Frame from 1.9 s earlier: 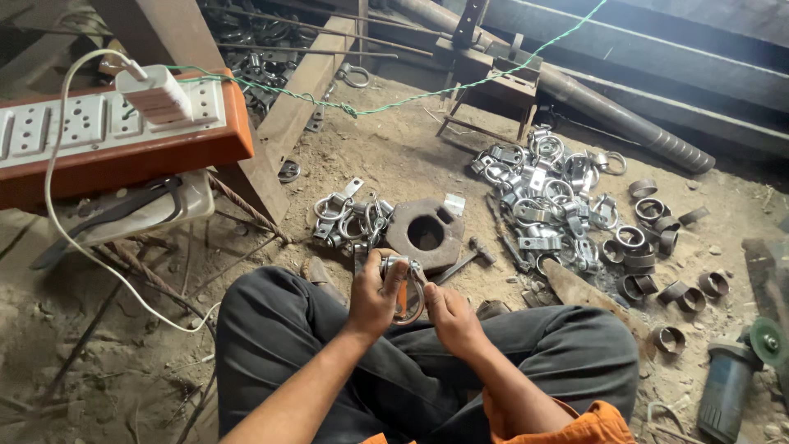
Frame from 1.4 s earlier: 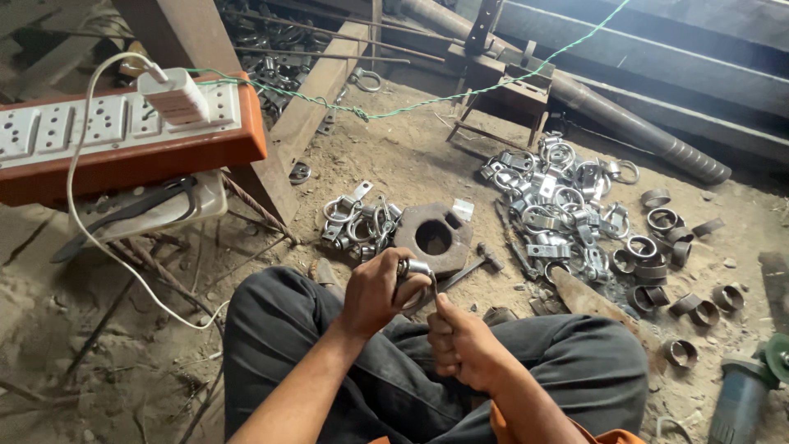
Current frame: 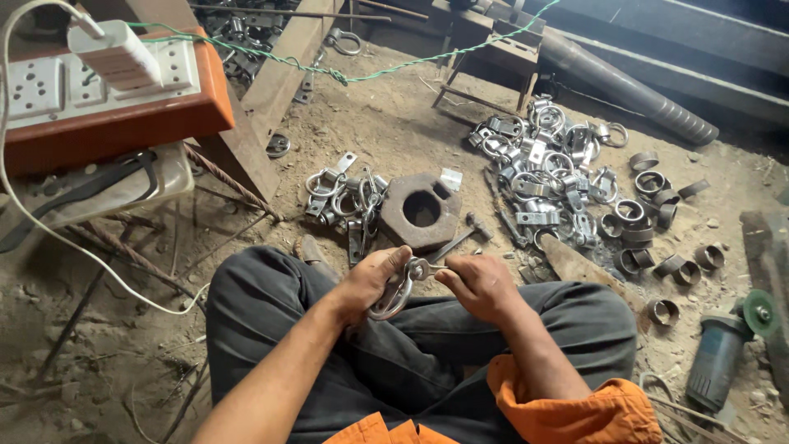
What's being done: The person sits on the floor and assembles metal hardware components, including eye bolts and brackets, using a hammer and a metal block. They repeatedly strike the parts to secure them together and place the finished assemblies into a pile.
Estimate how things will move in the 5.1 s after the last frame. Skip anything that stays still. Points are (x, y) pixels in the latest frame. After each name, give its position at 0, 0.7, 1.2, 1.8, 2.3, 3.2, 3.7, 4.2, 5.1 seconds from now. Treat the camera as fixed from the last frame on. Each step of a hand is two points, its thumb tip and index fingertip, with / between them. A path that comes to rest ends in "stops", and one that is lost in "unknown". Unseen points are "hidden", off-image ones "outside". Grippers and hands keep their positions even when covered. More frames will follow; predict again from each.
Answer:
dark open-ended wrench: (441, 269) (425, 264) (440, 249) (426, 266) (465, 266) (440, 256) (448, 246) (446, 252) (432, 268)
left hand: (406, 248)/(415, 272) (395, 239)/(406, 253) (395, 240)/(417, 259) (393, 240)/(406, 256) (417, 264)/(418, 267) (400, 235)/(412, 258) (400, 232)/(404, 248) (412, 239)/(426, 264) (395, 236)/(404, 258)
right hand: (437, 273)/(460, 278) (432, 271)/(440, 292) (438, 258)/(464, 257) (430, 271)/(439, 291) (470, 271)/(498, 278) (439, 265)/(461, 269) (451, 257)/(473, 264) (445, 259)/(466, 254) (434, 276)/(448, 292)

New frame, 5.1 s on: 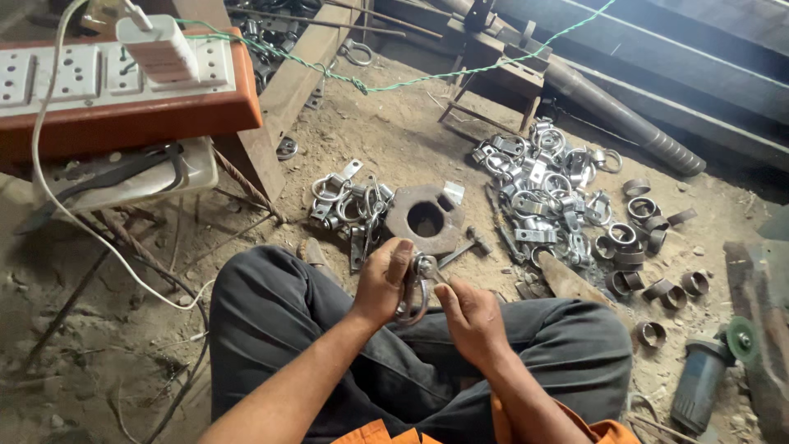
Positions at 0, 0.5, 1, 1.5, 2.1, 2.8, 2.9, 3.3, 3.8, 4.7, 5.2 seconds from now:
dark open-ended wrench: (439, 277) (444, 270) (444, 265) (447, 263) (451, 269) (446, 271) (443, 270) (435, 284) (447, 270) (428, 280) (439, 267)
slim silver wrench: (383, 336) (386, 335) hidden hidden hidden hidden hidden hidden (374, 338) (368, 337) (365, 337)
left hand: (407, 242)/(412, 266) (426, 262)/(427, 261) (436, 266)/(425, 244) (429, 257)/(427, 243) (412, 241)/(424, 267) (410, 244)/(422, 273) (408, 242)/(421, 271) (408, 245)/(421, 268) (410, 245)/(422, 276) (391, 246)/(411, 270) (409, 249)/(421, 282)
right hand: (440, 286)/(453, 302) (446, 278)/(439, 287) (446, 266)/(441, 277) (450, 268)/(458, 280) (452, 275)/(475, 291) (442, 277)/(468, 280) (438, 277)/(463, 284) (438, 290)/(445, 305) (446, 278)/(475, 273) (427, 286)/(434, 296) (440, 277)/(466, 271)

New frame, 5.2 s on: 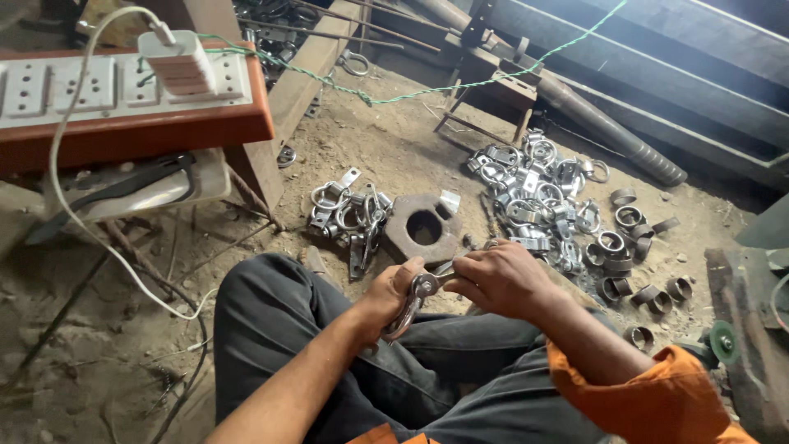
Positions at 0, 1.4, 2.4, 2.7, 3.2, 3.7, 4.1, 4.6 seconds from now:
shiny ring eye bolt with bracket: (411, 302) (425, 295) (443, 287) (426, 294) (425, 291) (432, 289) (443, 299) (443, 289)
dark open-ended wrench: (445, 276) (458, 275) (486, 280) (458, 284) (465, 280) (464, 279) (471, 280) (483, 275)
slim silver wrench: (374, 347) hidden hidden (359, 288) stops
left hand: (415, 259)/(426, 291) (432, 258)/(420, 261) (414, 258)/(413, 285) (439, 302)/(442, 275) (436, 290)/(427, 305) (439, 282)/(436, 269) (451, 316)/(456, 279) (437, 287)/(448, 285)
right hand: (447, 286)/(472, 280) (466, 281)/(450, 304) (471, 288)/(457, 294) (447, 297)/(437, 303) (452, 292)/(439, 301) (453, 290)/(440, 301) (460, 292)/(449, 300) (468, 285)/(451, 292)

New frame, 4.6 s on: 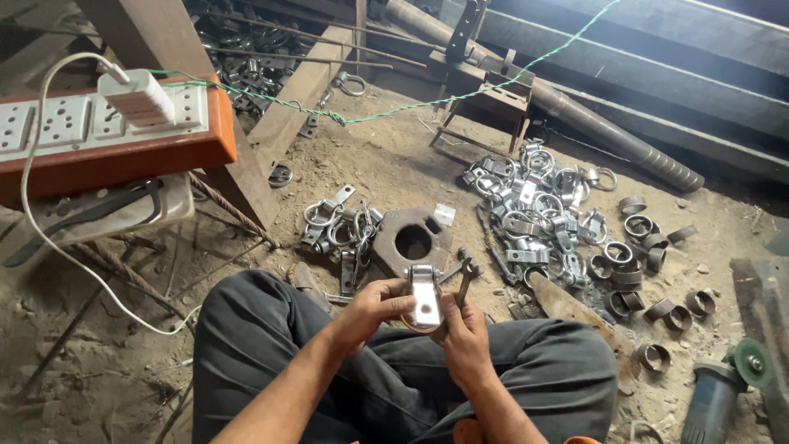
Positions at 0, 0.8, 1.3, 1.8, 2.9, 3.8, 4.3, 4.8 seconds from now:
shiny ring eye bolt with bracket: (424, 300) (424, 302) (420, 303) (419, 306) (410, 288) (397, 276) (402, 282) (411, 302)
dark open-ended wrench: (465, 285) (465, 285) (462, 287) (456, 287) (445, 287) (539, 290) (465, 273) (456, 278)
left hand: (413, 298)/(429, 296) (416, 315)/(428, 294) (414, 314)/(429, 290) (419, 308)/(410, 270) (407, 281)/(409, 270) (376, 255)/(404, 274) (393, 263)/(409, 270) (417, 294)/(420, 277)
right hand: (450, 295)/(434, 302) (449, 297)/(436, 303) (448, 298)/(434, 308) (443, 303)/(428, 303) (429, 302)/(422, 310) (536, 311)/(527, 284) (459, 299)/(446, 302) (440, 304)/(430, 299)

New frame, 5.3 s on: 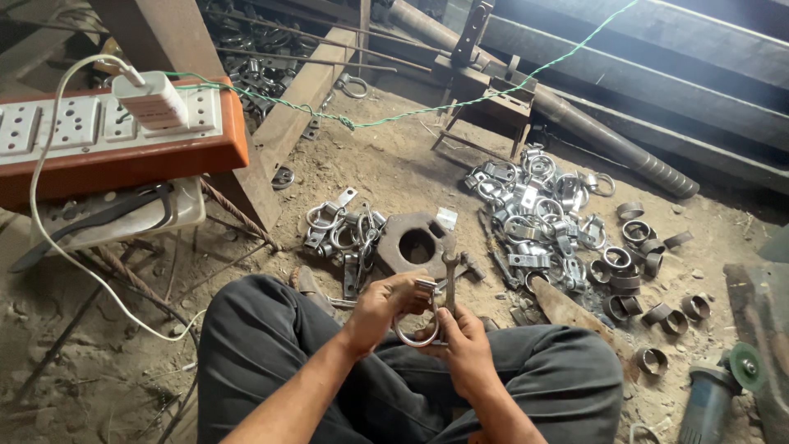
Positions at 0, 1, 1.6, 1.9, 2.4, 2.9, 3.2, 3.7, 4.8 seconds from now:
shiny ring eye bolt with bracket: (419, 310) (423, 314) (427, 313) (430, 317) (414, 309) (431, 318) (431, 317) (428, 311) (411, 287)
left hand: (412, 285)/(430, 279) (428, 314)/(419, 268) (416, 309)/(428, 269) (417, 324)/(435, 279) (394, 263)/(403, 296) (414, 316)/(439, 298) (432, 317)/(438, 305) (429, 300)/(432, 303) (414, 294)/(415, 283)
right hand: (442, 310)/(428, 306) (444, 309)/(435, 309) (449, 307)/(437, 310) (447, 306)/(436, 307) (439, 314)/(430, 313) (451, 308)/(435, 302) (451, 308)/(437, 308) (454, 305)/(441, 303) (456, 308)/(449, 312)

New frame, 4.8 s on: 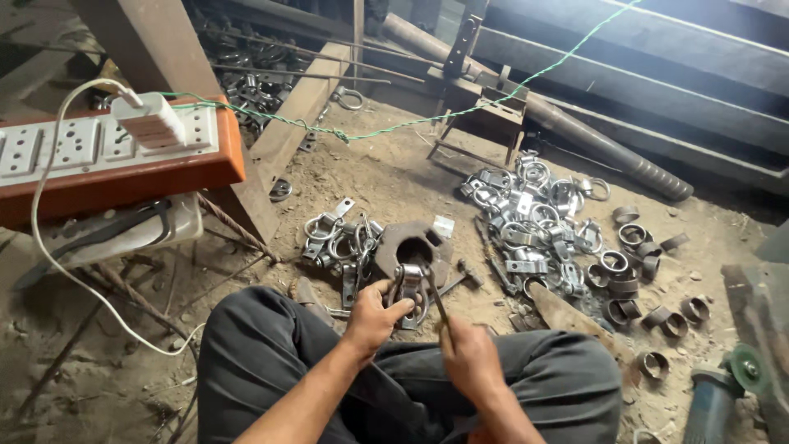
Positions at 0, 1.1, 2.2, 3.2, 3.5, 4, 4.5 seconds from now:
shiny ring eye bolt with bracket: (409, 295) (423, 314) (412, 310) (438, 319) (419, 313) (387, 284) (387, 295)
dark open-ended wrench: (438, 300) (452, 287) (438, 287) (471, 279) (443, 284) (415, 292) (409, 296)
left hand: (412, 302)/(413, 291) (421, 323)/(409, 274) (403, 290)/(415, 300) (441, 334)/(435, 305) (406, 292)/(421, 293) (384, 275)/(394, 271) (378, 273)/(393, 273)
right hand: (454, 315)/(448, 319) (439, 317)/(428, 313) (442, 317)/(430, 309) (463, 308)/(450, 299) (441, 313)/(432, 296) (428, 315)/(425, 294) (424, 320)/(416, 309)

